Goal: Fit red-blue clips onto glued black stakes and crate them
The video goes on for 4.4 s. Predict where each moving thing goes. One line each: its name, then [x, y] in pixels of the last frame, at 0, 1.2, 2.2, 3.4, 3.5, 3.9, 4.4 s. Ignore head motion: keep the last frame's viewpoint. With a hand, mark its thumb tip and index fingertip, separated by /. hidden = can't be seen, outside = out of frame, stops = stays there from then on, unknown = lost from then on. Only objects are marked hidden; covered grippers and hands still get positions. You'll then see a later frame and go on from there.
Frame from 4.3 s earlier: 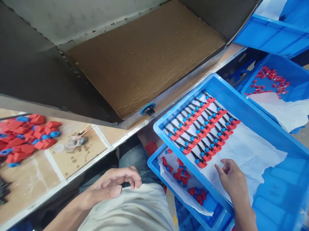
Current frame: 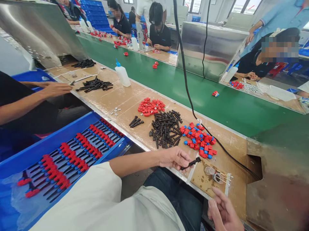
black plastic stake: [191, 164] [195, 185] [195, 184] [213, 192] [213, 194] [211, 194] [208, 195]
thin wooden glue swab: [223, 178] [223, 178] [226, 187] [230, 195] [229, 195] [226, 193] [221, 194]
left hand: [190, 167]/[192, 168] [199, 184]/[197, 187] [199, 185]/[199, 187] [217, 193]/[213, 195] [217, 193]/[213, 196] [215, 193]/[211, 195] [214, 196]/[208, 196]
right hand: [211, 199]/[210, 189] [223, 181]/[221, 178] [226, 187]/[220, 180] [241, 198]/[239, 199] [238, 198]/[237, 199] [232, 193]/[231, 195] [221, 194]/[219, 192]

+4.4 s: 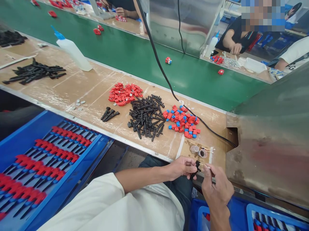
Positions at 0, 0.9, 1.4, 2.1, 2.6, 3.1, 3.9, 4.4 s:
black plastic stake: [195, 169] [192, 166] [194, 167] [188, 168] [186, 166] [167, 153] [164, 151] [163, 153]
thin wooden glue swab: [206, 167] [199, 166] [203, 165] [216, 164] [207, 154] hidden hidden hidden
red-blue plastic clip: hidden hidden hidden hidden hidden hidden [182, 127] [177, 141]
left hand: [200, 170]/[195, 170] [196, 168]/[192, 167] [194, 168]/[193, 167] [189, 167]/[191, 168] [187, 166]/[188, 166] [167, 150]/[171, 151] [165, 148]/[169, 149] [163, 149]/[166, 151]
right hand: [206, 167]/[204, 165] [201, 170]/[195, 164] [210, 171]/[206, 167] [223, 168]/[221, 165] [219, 158]/[217, 150] [182, 127]/[183, 125] [179, 129]/[181, 126] [179, 141]/[178, 143]

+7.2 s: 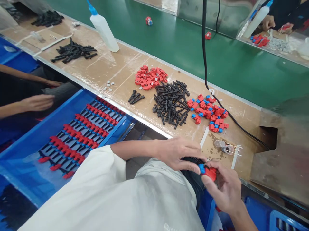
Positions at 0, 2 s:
black plastic stake: [193, 161] outside
red-blue plastic clip: [208, 171] outside
left hand: [202, 178]/[207, 166] outside
right hand: [202, 175]/[204, 170] outside

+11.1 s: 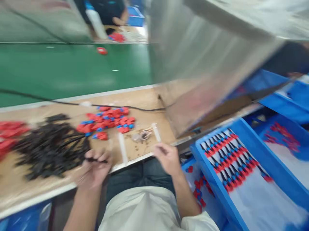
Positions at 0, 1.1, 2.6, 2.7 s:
black plastic stake: [96, 160] [87, 160] [117, 159] [117, 158]
left hand: [89, 164]/[91, 158] [81, 161]/[90, 157] [113, 158]/[121, 157] [112, 156]/[121, 155]
right hand: [152, 152]/[151, 154] [143, 135]/[140, 135] [149, 133]/[146, 132] [149, 132]/[147, 130]

